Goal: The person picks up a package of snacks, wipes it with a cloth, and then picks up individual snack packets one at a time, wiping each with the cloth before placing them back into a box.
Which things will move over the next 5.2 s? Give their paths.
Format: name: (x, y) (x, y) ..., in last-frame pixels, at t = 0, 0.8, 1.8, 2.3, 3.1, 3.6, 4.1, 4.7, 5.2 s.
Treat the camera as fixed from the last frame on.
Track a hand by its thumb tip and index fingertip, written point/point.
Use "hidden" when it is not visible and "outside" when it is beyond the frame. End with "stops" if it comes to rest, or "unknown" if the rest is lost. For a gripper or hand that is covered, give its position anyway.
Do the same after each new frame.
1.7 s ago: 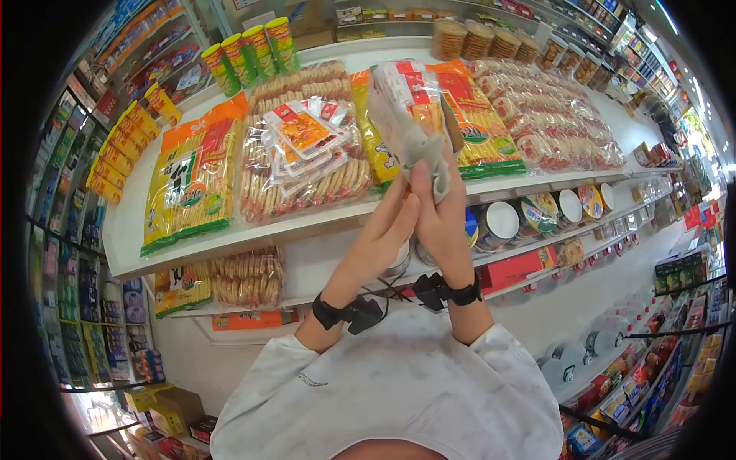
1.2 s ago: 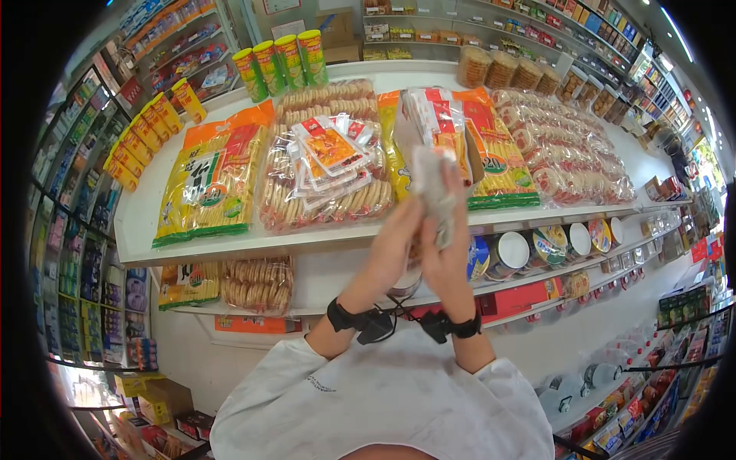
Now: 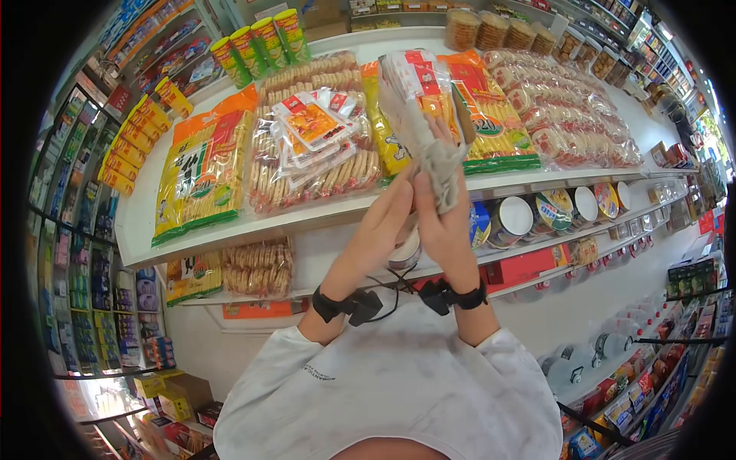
grey cloth: (443, 170) (401, 224) (452, 219) (461, 225) (492, 201) (465, 210) (478, 234) (473, 245) (452, 257)
white and orange snack packet: (416, 140) (391, 157) (328, 125) (318, 120) stops
white and orange snack packet: (431, 94) (431, 94) (431, 94) (434, 99) (413, 99) (399, 161) (477, 175) (469, 193) (440, 221)
left hand: (398, 183)/(410, 164) (323, 168)/(348, 136) (339, 112)/(326, 101) (434, 97)/(398, 74) (378, 79)/(372, 74) (389, 157)/(390, 131) (468, 219)/(484, 171) (459, 232)/(471, 195) (441, 248)/(446, 209)
right hand: (416, 176)/(433, 131) (385, 233)/(382, 208) (452, 207)/(442, 208) (461, 214)/(454, 216) (522, 208)/(506, 183) (437, 202)/(432, 196) (519, 202)/(477, 163) (510, 211)/(474, 172) (475, 222)/(441, 202)

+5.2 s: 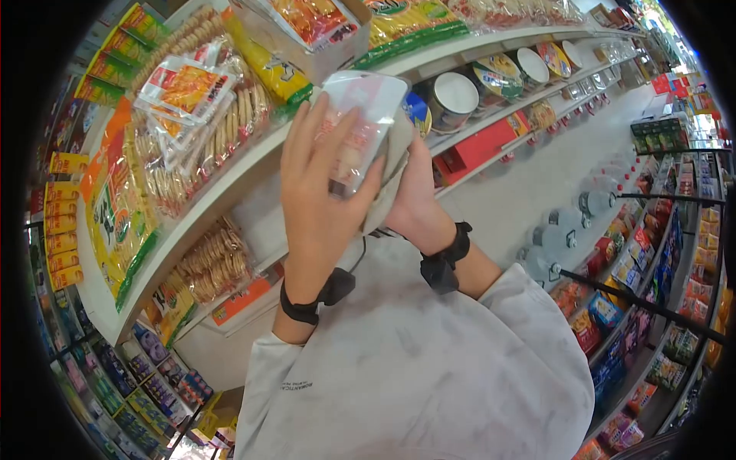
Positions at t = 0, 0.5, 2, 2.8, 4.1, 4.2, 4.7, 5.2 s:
grey cloth: (391, 167) (303, 232) (442, 56) (353, 217) (257, 125) (204, 177) (259, 189) (349, 171)
white and orange snack packet: (354, 129) (242, 164) (235, 163) (281, 99) (247, 50) (257, 97) (209, 146) (275, 89)
left hand: (371, 163)/(355, 111) (255, 185)/(233, 159) (175, 207)/(187, 112) (239, 157)/(275, 97) (258, 163)/(285, 126) (239, 157)/(260, 122) (173, 157)/(189, 101) (250, 135)/(259, 138)
right hand: (405, 112)/(350, 105) (293, 210)/(281, 202) (515, 77)/(461, 37) (340, 274)/(307, 218) (242, 155)/(258, 80) (219, 218)/(197, 147) (235, 230)/(239, 165) (305, 160)/(311, 150)

